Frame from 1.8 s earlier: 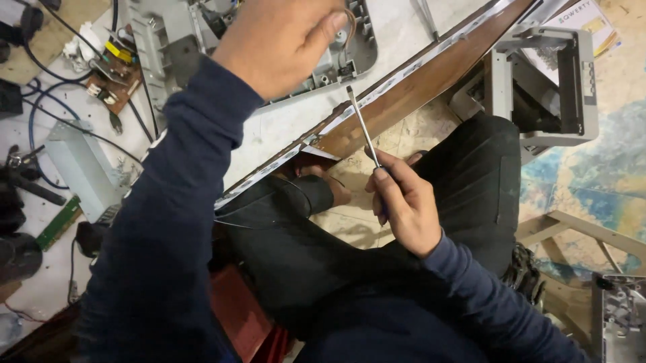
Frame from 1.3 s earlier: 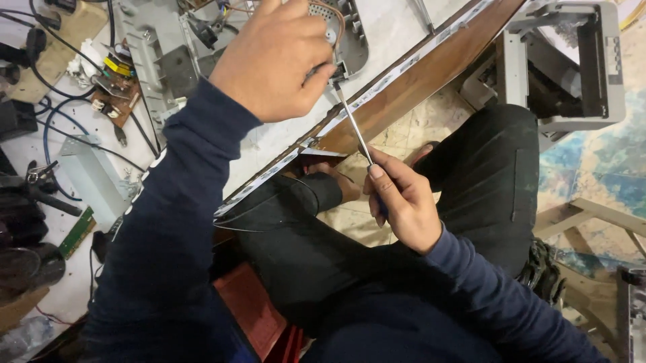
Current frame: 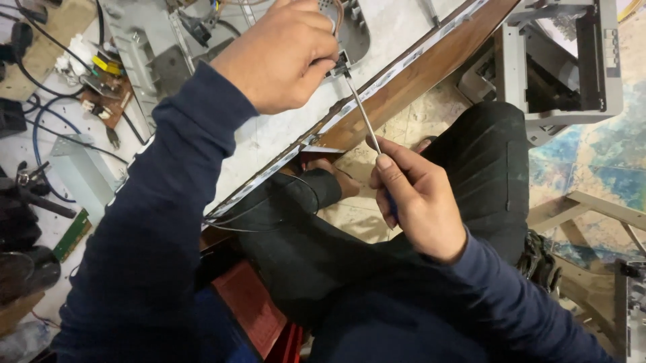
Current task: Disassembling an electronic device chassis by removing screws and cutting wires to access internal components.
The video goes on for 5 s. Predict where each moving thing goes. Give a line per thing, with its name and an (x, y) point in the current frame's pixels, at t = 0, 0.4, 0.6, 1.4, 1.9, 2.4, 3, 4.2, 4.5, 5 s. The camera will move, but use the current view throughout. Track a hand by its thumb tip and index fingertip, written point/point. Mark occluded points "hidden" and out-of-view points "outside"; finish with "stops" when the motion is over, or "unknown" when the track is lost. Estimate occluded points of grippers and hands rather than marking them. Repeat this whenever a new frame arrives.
blue-handled flathead screwdriver: (376, 147) (377, 141) (375, 143) (394, 119) (392, 125) (389, 130) (371, 128) (395, 125) (389, 127) (385, 127)
left hand: (330, 60)/(310, 72) (330, 55)/(322, 65) (326, 52)/(318, 66) (326, 51)/(306, 67) (332, 70)/(316, 57) (321, 74)/(313, 61) (322, 75)/(313, 63) (339, 62)/(321, 58) (336, 60)/(318, 61) (326, 64)/(319, 59)
right hand: (381, 160)/(367, 140) (380, 156)/(375, 132) (382, 156)/(366, 134) (401, 133)/(387, 114) (398, 134)/(389, 136) (398, 145)/(386, 120) (372, 153)/(373, 122) (408, 136)/(392, 118) (403, 139)/(387, 121) (398, 140)/(384, 123)

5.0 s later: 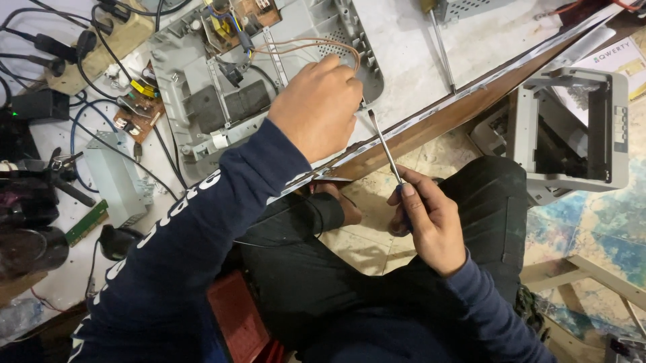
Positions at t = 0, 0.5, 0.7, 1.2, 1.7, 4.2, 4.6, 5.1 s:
blue-handled flathead screwdriver: (396, 174) (393, 177) (402, 173) (400, 56) (389, 61) (395, 86) (395, 86) (394, 79)
left hand: (351, 111)/(345, 106) (361, 112)/(348, 97) (360, 109)/(345, 106) (355, 115)/(345, 107) (356, 111)/(342, 113) (356, 114)/(339, 117) (355, 115)/(334, 122) (355, 116)/(334, 123)
right hand: (406, 189)/(395, 170) (404, 189)/(393, 171) (408, 187)/(401, 167) (378, 80)/(394, 72) (381, 88)/(396, 86) (385, 88)/(401, 92) (385, 89)/(401, 94) unknown

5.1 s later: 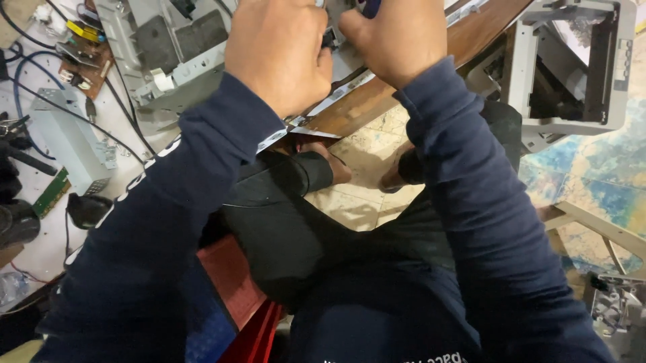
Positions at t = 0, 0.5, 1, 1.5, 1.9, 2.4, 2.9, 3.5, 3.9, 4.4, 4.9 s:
left hand: (326, 46)/(302, 55) (322, 47)/(301, 54) (316, 42)/(308, 52) (327, 45)/(326, 49) (317, 38)/(317, 43) (315, 27)/(318, 45) (316, 28)/(315, 45) (322, 27)/(325, 56) (316, 25)/(319, 44) (329, 23)/(335, 47) (315, 33)/(325, 51)

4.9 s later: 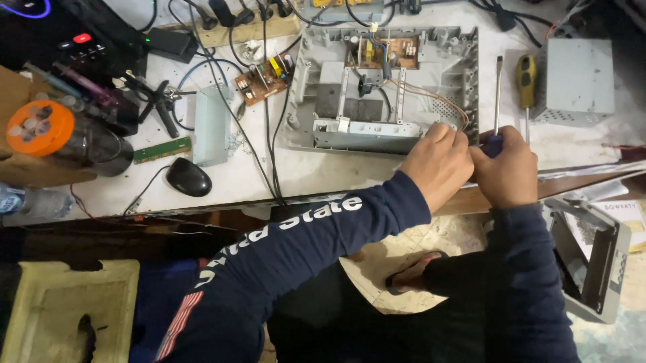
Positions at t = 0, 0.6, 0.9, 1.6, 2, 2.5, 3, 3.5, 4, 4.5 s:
blue-handled flathead screwdriver: (496, 127) (492, 127) (495, 127) (495, 128) (495, 127) (495, 126) (495, 125) (493, 129) (502, 208) (560, 189)
gray plastic device chassis: (386, 89) (386, 89) (386, 89) (386, 89) (386, 89) (386, 89) (385, 90) (382, 88) (404, 119) (408, 133)
left hand: (451, 148)/(450, 161) (462, 149)/(458, 167) (468, 145)/(462, 150) (455, 150)/(453, 156) (436, 154)/(443, 158) (448, 162)/(450, 156) (452, 148)/(453, 160) (461, 155)/(459, 165) (448, 228)/(445, 232) (402, 232)/(411, 233)
right hand: (475, 150)/(486, 147) (477, 153)/(487, 149) (469, 148)/(495, 151) (469, 146)/(488, 148) (472, 149)/(487, 147) (471, 149)/(485, 145) (468, 146)/(485, 148) (470, 150)/(490, 150) (470, 222)/(494, 214) (530, 190)/(541, 200)

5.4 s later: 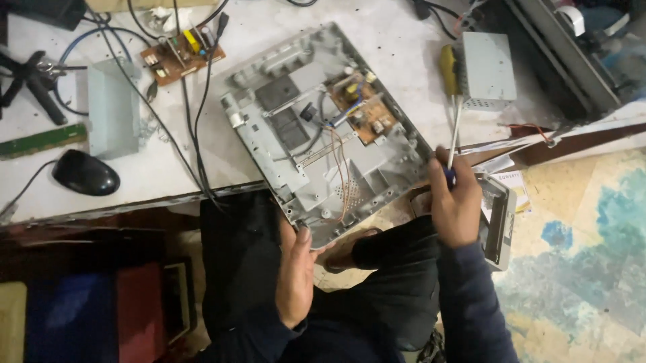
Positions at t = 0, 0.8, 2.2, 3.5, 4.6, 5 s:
blue-handled flathead screwdriver: (451, 159) (359, 232) (452, 112) (441, 123) stops
gray plastic device chassis: (325, 133) (338, 111) (334, 96) stops
black power socket with brown wires: (308, 112) (308, 112) hidden (226, 162) (276, 121) (286, 108)
left hand: (300, 232)/(287, 200) (211, 69)/(216, 98) (336, 55)/(329, 47) (221, 172)/(206, 134) (218, 116)/(223, 104) (220, 115)/(225, 103)
right hand: (434, 162)/(435, 151) (335, 248)/(352, 209) (447, 142)/(460, 115) (272, 164)/(270, 154) (276, 150)/(290, 154) (286, 142)/(301, 150)

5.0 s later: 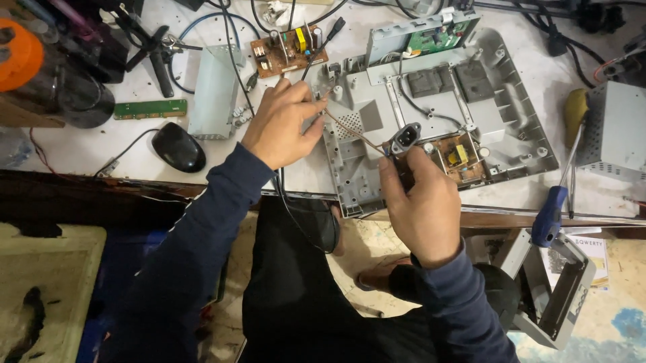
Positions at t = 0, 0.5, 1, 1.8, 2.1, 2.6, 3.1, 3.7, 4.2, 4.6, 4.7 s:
black power socket with brown wires: (406, 138) (395, 145) (370, 161) (382, 158) (411, 115) (385, 141) (380, 177) (377, 178) stops
left hand: (318, 121)/(325, 109) (313, 122)/(322, 107) (315, 115)/(321, 113) (318, 104)/(328, 104) (319, 96)/(319, 106) (313, 128)/(319, 109) (314, 121)/(319, 109) (309, 124)/(310, 119) (309, 126)/(301, 124) stops
right hand: (384, 168)/(397, 179) (378, 170)/(389, 178) (356, 183)/(372, 174) (383, 155)/(385, 152) (386, 135)/(410, 141) (375, 160)/(394, 158) (386, 193)/(383, 141) (328, 127)/(335, 112) (331, 118)/(338, 113) stops

